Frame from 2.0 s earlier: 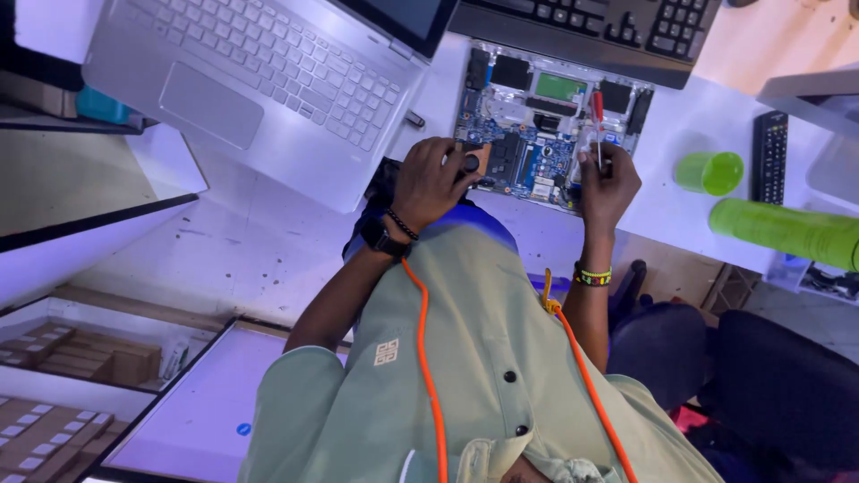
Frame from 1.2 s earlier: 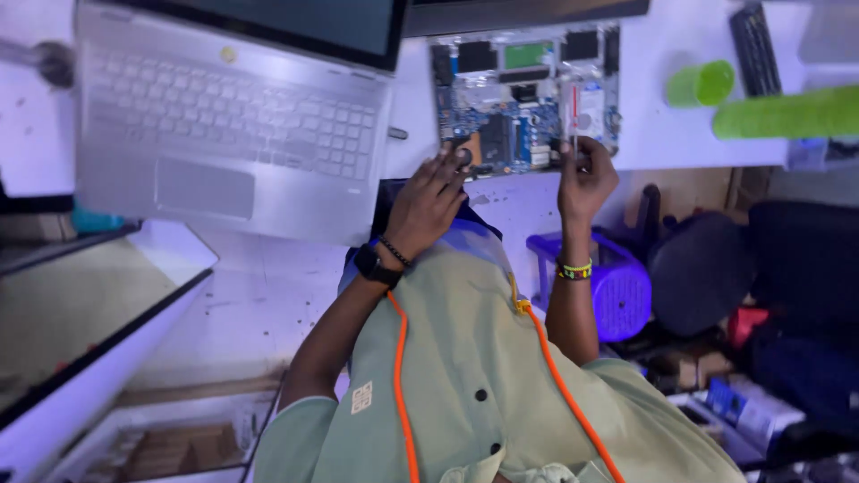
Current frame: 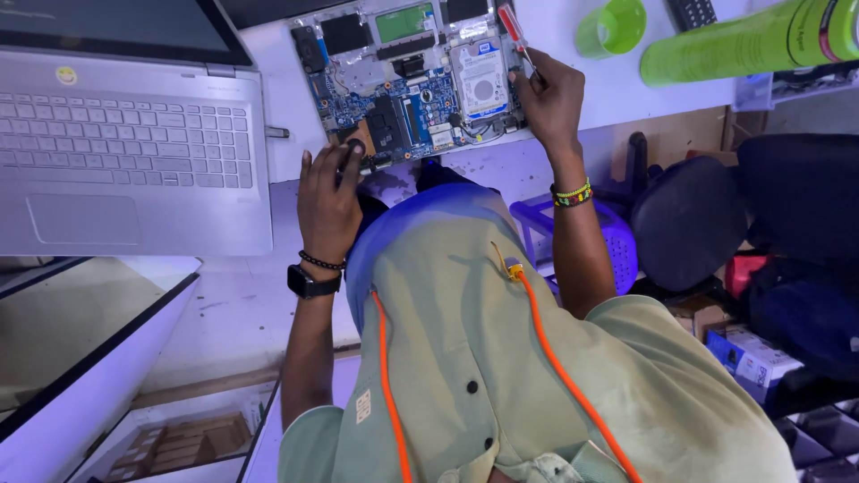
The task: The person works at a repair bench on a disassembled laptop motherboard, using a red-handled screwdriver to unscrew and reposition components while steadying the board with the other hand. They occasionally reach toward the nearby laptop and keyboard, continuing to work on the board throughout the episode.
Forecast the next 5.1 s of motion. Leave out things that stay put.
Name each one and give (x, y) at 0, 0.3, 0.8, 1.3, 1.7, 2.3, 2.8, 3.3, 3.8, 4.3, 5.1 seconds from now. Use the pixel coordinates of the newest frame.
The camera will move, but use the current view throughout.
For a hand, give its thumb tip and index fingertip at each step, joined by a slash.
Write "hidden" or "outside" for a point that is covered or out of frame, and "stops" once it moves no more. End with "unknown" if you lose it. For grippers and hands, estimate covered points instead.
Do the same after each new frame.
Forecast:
red-handled screwdriver: (519, 43) (504, 51) (509, 50) (508, 55) (511, 48) (510, 49) (510, 50) (514, 49) (517, 50) (519, 53) (517, 74)
left hand: (338, 180)/(359, 147) (348, 176)/(345, 151) (352, 172)/(358, 148) (350, 166)/(357, 140) (349, 170)/(357, 142) (347, 168)/(357, 141) (349, 167)/(358, 142) (341, 185)/(366, 144) (341, 176)/(362, 139) (338, 178)/(359, 143) (348, 177)/(352, 151)
right hand: (514, 74)/(514, 49) (502, 74)/(499, 48) (500, 75)/(507, 59) (497, 77)/(504, 65) (493, 73)/(504, 56) (493, 74)/(504, 56) (491, 74)/(503, 57) (508, 75)/(510, 59) (508, 73)/(510, 56) (509, 74)/(510, 66) (509, 90)/(514, 102)

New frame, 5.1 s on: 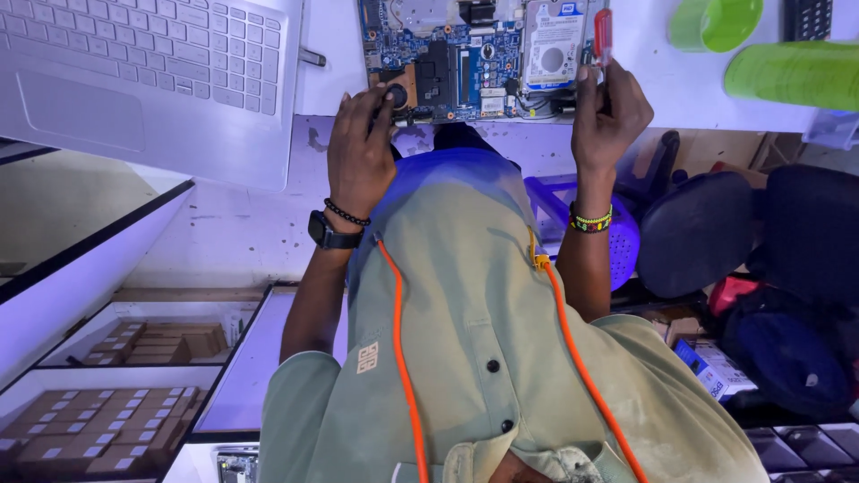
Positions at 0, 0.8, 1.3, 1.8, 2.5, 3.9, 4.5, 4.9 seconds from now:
red-handled screwdriver: (603, 51) (438, 45) (429, 48) (432, 49) (431, 52) (528, 66) (532, 61) (538, 65)
left hand: (381, 124)/(392, 96) (385, 130)/(400, 105) (381, 130)/(399, 104) (383, 131)/(400, 104) (385, 131)/(400, 102) outside outside outside
right hand: (589, 68)/(589, 82) (475, 70)/(451, 25) (469, 76)/(447, 30) (470, 74)/(449, 29) (471, 77)/(449, 29) (538, 86)/(538, 58) (539, 78)/(538, 51) (545, 82)/(547, 55)

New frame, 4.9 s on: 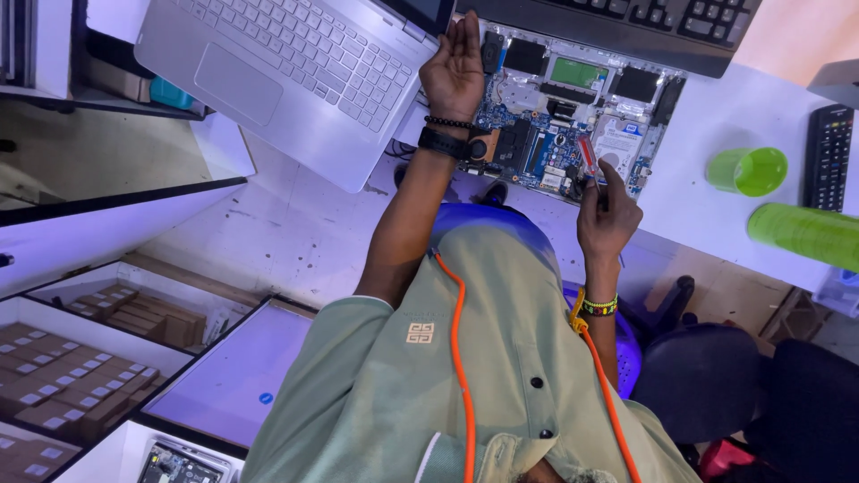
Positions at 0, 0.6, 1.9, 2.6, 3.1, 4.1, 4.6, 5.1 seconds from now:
red-handled screwdriver: (592, 166) (590, 162) (562, 153) (551, 158) (549, 161) (505, 194) (547, 200) (630, 200)
left hand: (446, 36)/(454, 23) (454, 73)/(467, 70) (490, 167)/(490, 126) (490, 175)/(489, 134) (488, 173)/(494, 138) (488, 179)/(489, 179) (514, 203)/(516, 193) (525, 189)/(549, 184)
right hand: (595, 181)/(601, 161) (590, 176)/(599, 158) (557, 182)/(562, 170) (554, 181)/(553, 164) (554, 188)/(554, 161) (512, 216)/(517, 188) (544, 211)/(546, 200) (622, 215)/(622, 210)

